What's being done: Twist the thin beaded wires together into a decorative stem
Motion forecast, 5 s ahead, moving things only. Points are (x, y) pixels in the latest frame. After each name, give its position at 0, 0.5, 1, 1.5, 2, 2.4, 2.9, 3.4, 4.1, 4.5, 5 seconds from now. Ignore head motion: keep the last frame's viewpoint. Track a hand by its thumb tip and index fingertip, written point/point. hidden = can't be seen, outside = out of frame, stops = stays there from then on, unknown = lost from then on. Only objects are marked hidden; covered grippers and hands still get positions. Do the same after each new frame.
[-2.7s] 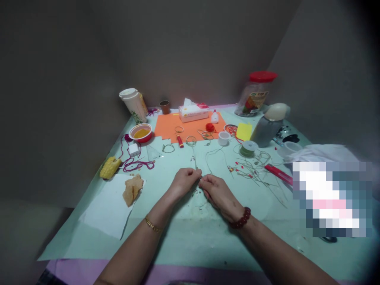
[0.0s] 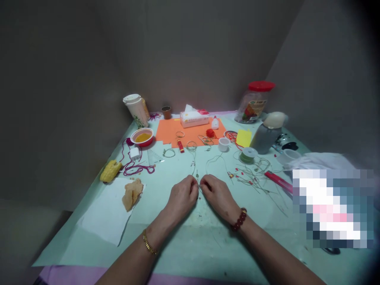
right hand: (204, 184)/(202, 189) (203, 185)/(201, 189) (202, 184)/(200, 189) (203, 185)/(201, 187) (203, 184)/(200, 188) (204, 183)/(201, 186) (199, 191)/(201, 196) (202, 196)/(202, 203) (202, 196)/(202, 204) (203, 198)/(200, 205) (210, 194)/(201, 189)

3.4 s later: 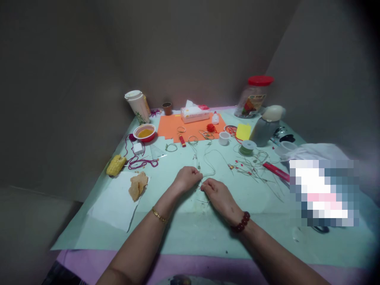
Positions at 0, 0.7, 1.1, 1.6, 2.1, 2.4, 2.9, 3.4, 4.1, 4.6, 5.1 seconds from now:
right hand: (204, 185)/(204, 192) (205, 185)/(204, 192) (205, 187)/(202, 194) (212, 183)/(204, 178) (204, 176)/(203, 179) stops

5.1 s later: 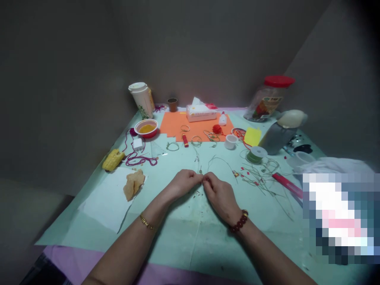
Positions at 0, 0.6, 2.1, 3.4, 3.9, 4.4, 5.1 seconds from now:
thin beaded wire stem: (202, 176) (200, 178) (200, 181) (201, 184) (200, 179) (199, 181) (200, 178)
left hand: (202, 176)/(198, 185) (202, 180)/(197, 185) (205, 186)/(198, 186) (202, 186)/(198, 187) (201, 185)/(198, 188) (201, 185)/(197, 188) (197, 183)/(198, 184)
right hand: (205, 181)/(203, 184) (199, 190)/(200, 190) (203, 220)/(196, 225) (207, 217)/(202, 219) (225, 187)/(224, 191) (206, 222)/(205, 228) (205, 183)/(203, 183)

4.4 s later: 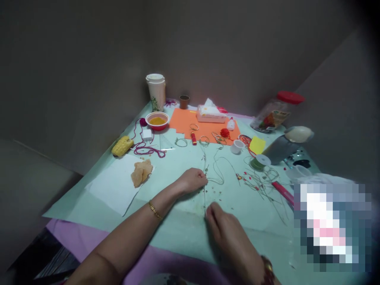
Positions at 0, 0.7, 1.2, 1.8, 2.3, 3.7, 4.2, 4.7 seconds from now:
right hand: (210, 216)/(207, 222) (211, 181)/(209, 181) (211, 180)/(209, 183) (210, 179)/(208, 183) (216, 177)/(214, 182) (201, 192)/(196, 191) (208, 216)/(206, 221) (215, 179)/(211, 180)

